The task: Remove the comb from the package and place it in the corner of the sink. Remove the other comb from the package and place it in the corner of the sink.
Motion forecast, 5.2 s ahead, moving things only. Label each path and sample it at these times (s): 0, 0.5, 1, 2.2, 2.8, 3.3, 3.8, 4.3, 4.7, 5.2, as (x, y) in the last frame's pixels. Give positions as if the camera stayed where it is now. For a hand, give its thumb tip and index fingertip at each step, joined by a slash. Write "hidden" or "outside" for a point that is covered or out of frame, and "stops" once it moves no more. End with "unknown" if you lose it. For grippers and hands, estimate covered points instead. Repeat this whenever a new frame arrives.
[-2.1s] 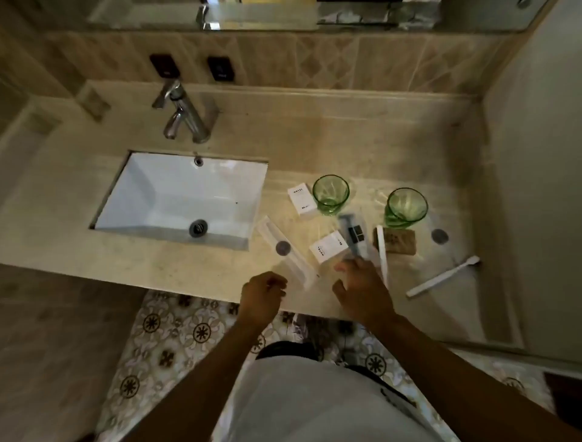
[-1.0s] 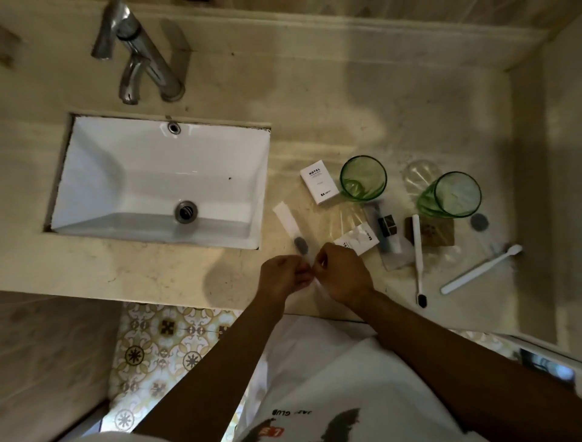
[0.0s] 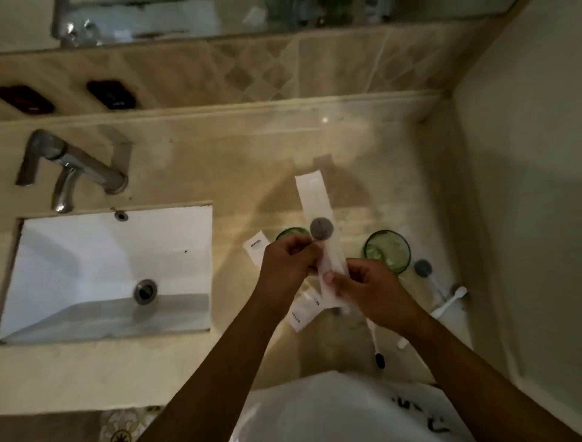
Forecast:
translucent comb packet with round grey sticker: (323, 236) (394, 174) (412, 169) (424, 160) stops
left hand: (319, 244)/(321, 241) (384, 181)/(388, 184) (401, 171)/(401, 174) (413, 177)/(423, 146) (412, 173)/(413, 146) (362, 255)/(368, 256) (298, 315)/(303, 313) (355, 324)/(364, 323) (454, 294)/(453, 297) (439, 277)/(448, 280)
right hand: (329, 271)/(327, 277) (404, 191)/(392, 207) (420, 197)/(412, 206) (409, 191)/(426, 175) (416, 200)/(423, 191) (428, 276)/(423, 273) (352, 330)/(349, 330) (408, 316)/(406, 308) (441, 287)/(443, 264) (423, 278)/(433, 262)

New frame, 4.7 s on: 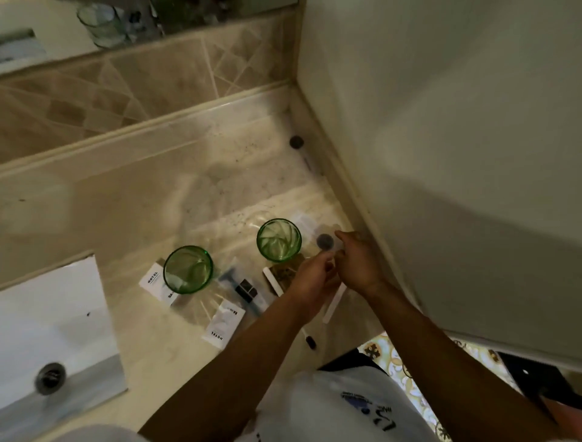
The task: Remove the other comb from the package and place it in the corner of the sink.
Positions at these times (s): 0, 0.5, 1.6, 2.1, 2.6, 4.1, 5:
translucent comb packet with round grey sticker: (326, 242) (323, 244) (325, 230) (335, 184) (273, 221) (269, 155) (273, 151)
left hand: (343, 255)/(344, 258) (334, 244)/(343, 244) (333, 249)/(341, 249) (332, 237)/(334, 233) (233, 277)/(243, 278) (257, 159)/(254, 152) (270, 161)/(270, 141)
right hand: (340, 252)/(337, 231) (326, 250)/(332, 233) (329, 229)/(332, 234) (336, 189)/(329, 183) (285, 194)/(276, 200) (293, 184)/(293, 178) (278, 187)/(276, 175)

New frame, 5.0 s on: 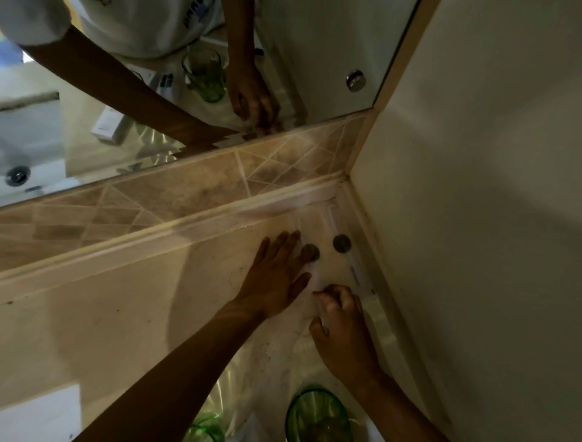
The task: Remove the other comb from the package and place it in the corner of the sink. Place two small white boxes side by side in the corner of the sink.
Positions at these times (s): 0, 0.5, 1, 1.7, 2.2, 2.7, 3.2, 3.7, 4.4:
small white box: outside outside outside outside outside outside outside outside (269, 266)
left hand: (307, 274)/(309, 243) (274, 347)/(285, 351) (286, 440)/(293, 427) outside outside outside outside outside (255, 270)/(262, 249)
right hand: (316, 317)/(314, 292) (351, 376)/(342, 364) (336, 344)/(332, 310) (358, 441)/(351, 419) outside outside outside outside (281, 289)/(272, 279)

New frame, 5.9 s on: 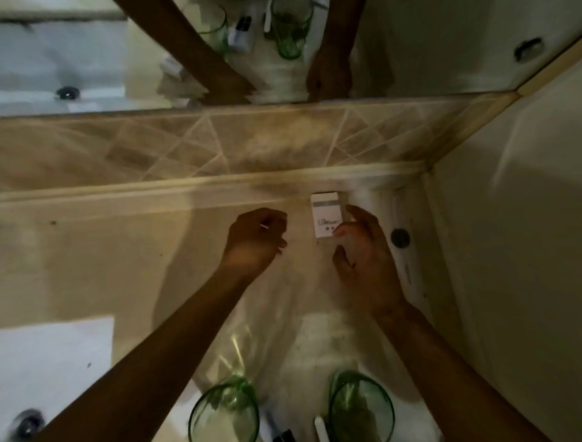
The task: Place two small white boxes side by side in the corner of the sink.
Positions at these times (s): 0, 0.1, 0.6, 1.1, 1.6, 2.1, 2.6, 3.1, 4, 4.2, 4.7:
small white box: (180, 403) (180, 403) (180, 403) (171, 404) (172, 336) (278, 265) (289, 248) (296, 222) stops
left hand: (270, 224)/(282, 223) (232, 244)/(248, 243) (131, 420)/(134, 404) (137, 431)/(144, 414) (167, 337)/(178, 323) (265, 265)/(272, 265) (283, 269)/(273, 240) (291, 242)/(279, 210) (293, 242)/(279, 208) (294, 251)/(280, 203) (187, 309)/(191, 307)
right hand: (338, 250)/(336, 230) (334, 257)/(331, 241) (190, 385)/(187, 366) (162, 378)/(167, 348) (177, 321)/(173, 314) (295, 289)/(279, 266) (299, 273)/(292, 252) (303, 245)/(296, 235) (312, 243)/(307, 214) (319, 240)/(315, 217) (381, 338)/(376, 327)

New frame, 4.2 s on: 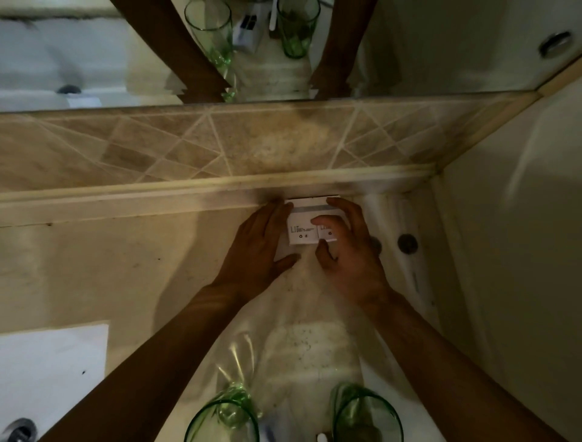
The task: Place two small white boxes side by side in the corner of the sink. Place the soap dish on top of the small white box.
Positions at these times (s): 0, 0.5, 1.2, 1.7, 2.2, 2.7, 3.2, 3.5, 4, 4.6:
brown cardboard soap box: outside outside outside outside outside outside (314, 323) (316, 237) (315, 209) (314, 210)
left hand: (297, 256)/(283, 205) (184, 316)/(189, 314) outside outside outside outside (274, 358)/(283, 324) (282, 261)/(291, 236) (286, 236)/(293, 208) (254, 253)/(265, 239)
right hand: (323, 244)/(319, 220) (388, 349)/(382, 338) outside outside outside outside (357, 335)/(354, 307) (350, 255)/(346, 233) (341, 227)/(341, 206) (361, 250)/(358, 233)

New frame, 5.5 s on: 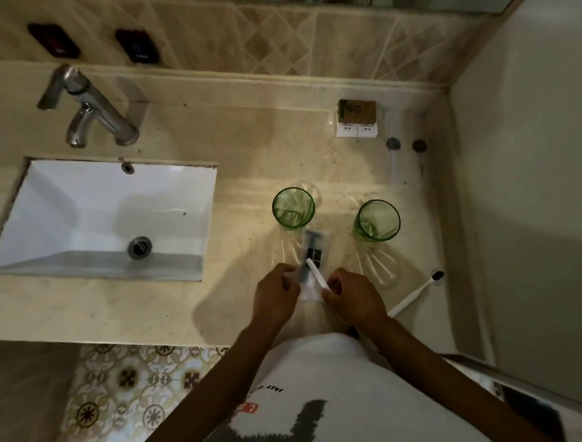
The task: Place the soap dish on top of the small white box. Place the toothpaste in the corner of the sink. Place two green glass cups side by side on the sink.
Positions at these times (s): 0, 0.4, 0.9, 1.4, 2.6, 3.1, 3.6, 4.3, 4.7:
clear packet with razor and small tube: (313, 260) (316, 259) (324, 288) (288, 257) (307, 134) stops
white toothbrush with black bristles: (326, 289) (348, 290) (347, 262) stops
left hand: (295, 282)/(293, 271) (318, 281)/(298, 273) (304, 299)/(300, 289) (254, 235)/(262, 236) (300, 136)/(297, 128) (297, 141)/(298, 129) (293, 153)/(296, 142) (262, 192)/(270, 190) (266, 225)/(273, 217)
right hand: (323, 289)/(329, 288) (347, 284)/(349, 283) (334, 287)/(324, 264) (288, 259)/(285, 250) (313, 136)/(318, 132) (317, 140)/(320, 137) (311, 149)/(315, 141) (323, 199)/(309, 188) (304, 237)/(314, 218)

